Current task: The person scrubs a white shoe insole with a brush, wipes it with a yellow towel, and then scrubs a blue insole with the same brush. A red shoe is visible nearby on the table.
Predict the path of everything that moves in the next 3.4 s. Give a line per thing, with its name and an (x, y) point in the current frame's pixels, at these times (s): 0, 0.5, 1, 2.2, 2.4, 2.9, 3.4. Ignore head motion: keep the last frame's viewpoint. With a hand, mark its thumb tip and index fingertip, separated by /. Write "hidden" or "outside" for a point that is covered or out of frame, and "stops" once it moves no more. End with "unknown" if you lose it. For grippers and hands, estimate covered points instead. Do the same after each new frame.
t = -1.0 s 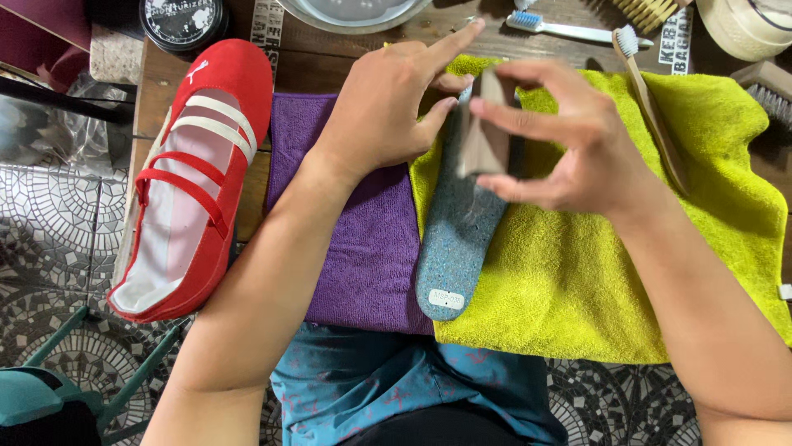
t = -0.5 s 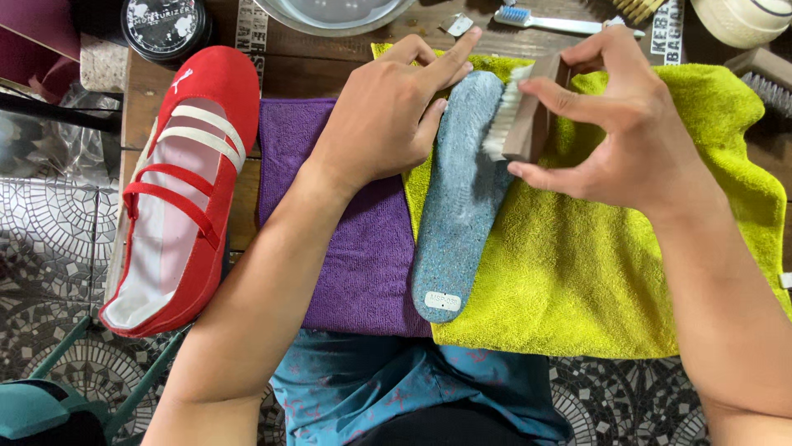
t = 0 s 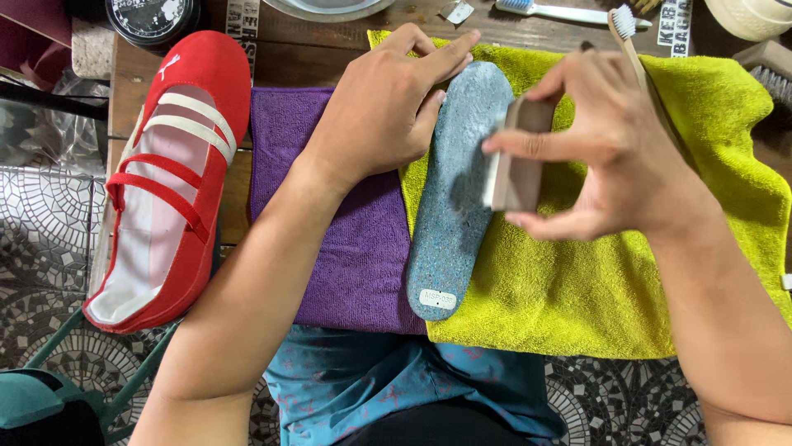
wooden scrub brush with white bristles: (516, 156) (508, 147) (532, 151) (471, 175) (465, 179) (511, 113) (504, 104)
left hand: (444, 96)/(475, 33) (455, 104)/(476, 35) (457, 100)/(479, 37) (455, 100)/(475, 43) (456, 104)/(470, 48) (458, 103)/(470, 47) (457, 91)/(463, 24)
right hand: (511, 221)/(485, 146) (490, 203)/(479, 129) (511, 213)/(508, 138) (450, 230)/(442, 167) (453, 236)/(432, 166) (485, 157)/(496, 90) (479, 144)/(481, 72)

